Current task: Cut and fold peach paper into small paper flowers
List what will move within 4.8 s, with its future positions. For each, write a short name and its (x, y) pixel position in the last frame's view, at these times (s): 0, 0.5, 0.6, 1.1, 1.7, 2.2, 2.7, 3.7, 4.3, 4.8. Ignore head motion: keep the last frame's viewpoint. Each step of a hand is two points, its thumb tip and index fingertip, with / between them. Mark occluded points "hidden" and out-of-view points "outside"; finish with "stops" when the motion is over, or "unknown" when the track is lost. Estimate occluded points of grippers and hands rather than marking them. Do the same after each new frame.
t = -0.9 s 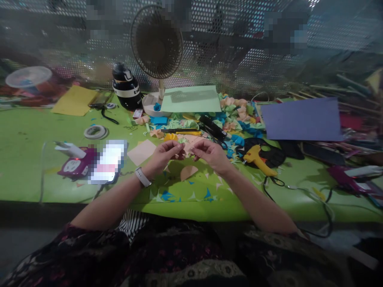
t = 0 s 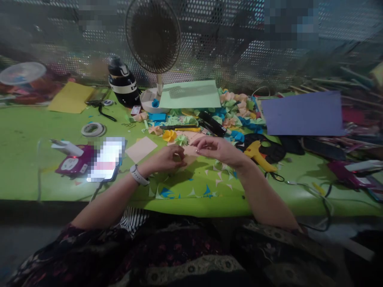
left hand: (188, 165)/(184, 163) (186, 150)/(185, 139) (186, 149)/(185, 141) (186, 152)/(190, 144) (186, 153)/(189, 146) (188, 156)/(187, 147) (188, 155)/(188, 146) (189, 155)/(185, 157) (189, 155)/(184, 156) (187, 152)/(181, 154)
right hand: (195, 153)/(199, 153) (194, 155)/(197, 156) (193, 157)/(196, 156) (193, 156)/(196, 155) (194, 156)/(197, 155) (194, 158)/(196, 156) (193, 156)/(196, 155) (192, 154)/(193, 144) (193, 153)/(194, 145) (214, 133)/(217, 129)

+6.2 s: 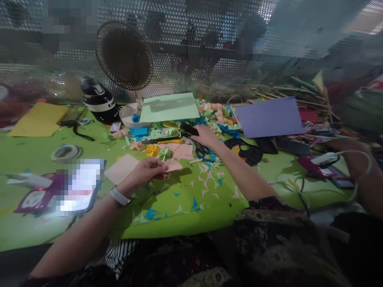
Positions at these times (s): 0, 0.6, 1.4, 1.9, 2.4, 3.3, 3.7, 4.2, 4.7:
folded peach paper piece: (174, 166) (173, 165) (168, 166) (173, 177) stops
black stapler: (191, 130) (202, 118) (186, 174) (187, 172) (187, 173) (187, 177) stops
left hand: (171, 168)/(165, 170) (170, 169)/(165, 170) (169, 170)/(163, 172) (174, 178)/(168, 177) stops
right hand: (192, 136)/(194, 131) (208, 122)/(205, 116) (195, 174)/(190, 167) (194, 174)/(188, 166) (178, 158)/(180, 157) (159, 156)/(162, 148) stops

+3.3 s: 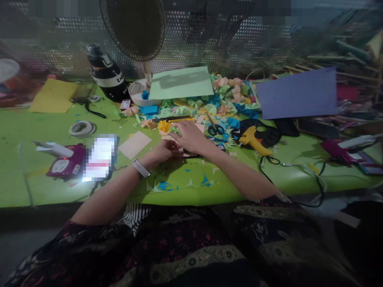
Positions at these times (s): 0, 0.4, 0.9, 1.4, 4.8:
left hand: (186, 154)/(180, 150) (185, 154)/(180, 150) (184, 153)/(179, 150) (184, 154)/(178, 150) (191, 115)/(193, 114)
right hand: (171, 133)/(173, 127) (171, 134)/(171, 126) (172, 133)/(171, 126) (173, 133)/(172, 125) (180, 128)/(177, 127)

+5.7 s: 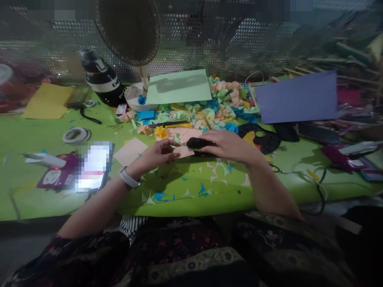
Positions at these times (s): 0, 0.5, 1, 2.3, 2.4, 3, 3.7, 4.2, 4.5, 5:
folded peach paper piece: (184, 151) (181, 146) (179, 148) (178, 145) (179, 145) (179, 146) (180, 148) (180, 152) (180, 151) (183, 153)
black stapler: (202, 145) (213, 112) (216, 116) stops
left hand: (181, 156)/(179, 148) (179, 150)/(173, 147) (178, 149)/(175, 147) (177, 147)/(175, 144) (177, 147)/(176, 144) (178, 147)/(176, 144) (180, 149)/(178, 146) (180, 150)/(177, 141) (179, 149)/(179, 139) (180, 152)/(180, 143)
right hand: (200, 148)/(196, 144) (213, 113)/(212, 109) (196, 125)/(193, 119) (186, 150)/(181, 142) (186, 151)/(181, 142) (186, 150)/(181, 142) (184, 150)/(180, 143) (179, 155)/(175, 146) (181, 153)/(177, 144) (184, 156)/(176, 147)

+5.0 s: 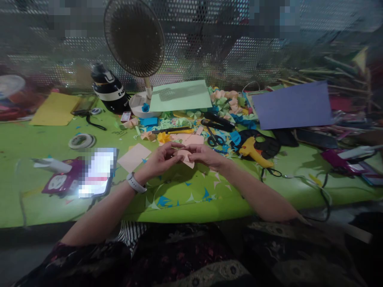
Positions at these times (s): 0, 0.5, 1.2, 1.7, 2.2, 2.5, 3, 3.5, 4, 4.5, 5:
folded peach paper piece: (186, 158) (183, 160) (184, 155) (185, 153) (180, 149) stops
left hand: (184, 157)/(184, 148) (188, 164)/(182, 149) (182, 158)/(181, 142) (180, 159)/(182, 144) (178, 152)/(179, 143) stops
right hand: (188, 161)/(179, 152) (185, 161)/(180, 159) (185, 148)/(189, 158) (184, 152)/(187, 155) (185, 150)/(188, 153) (184, 151)/(187, 152) (183, 152)/(187, 153) (184, 152)/(187, 153) (183, 151)/(187, 154) (186, 154)/(186, 145) (185, 153)/(185, 145)

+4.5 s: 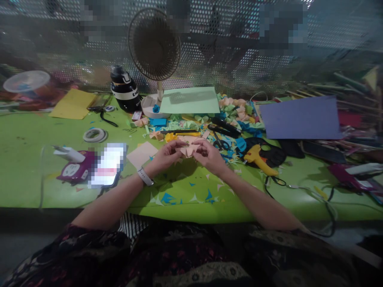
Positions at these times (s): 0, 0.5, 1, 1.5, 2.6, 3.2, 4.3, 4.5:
folded peach paper piece: (189, 151) (188, 151) (188, 151) (188, 152) (185, 150) (180, 150) (188, 150) (188, 150)
left hand: (185, 153)/(187, 146) (184, 152)/(186, 145) (185, 153)/(186, 145) (186, 153)/(187, 144) (185, 151)/(184, 140) (183, 148)/(180, 141) (185, 152)/(190, 150) (187, 156)/(192, 152)
right hand: (192, 154)/(193, 146) (192, 154)/(192, 146) (194, 153)/(192, 148) (193, 153)/(192, 151) (190, 156)/(183, 149) (178, 166)/(177, 147) (191, 152)/(190, 154) (191, 152)/(191, 155)

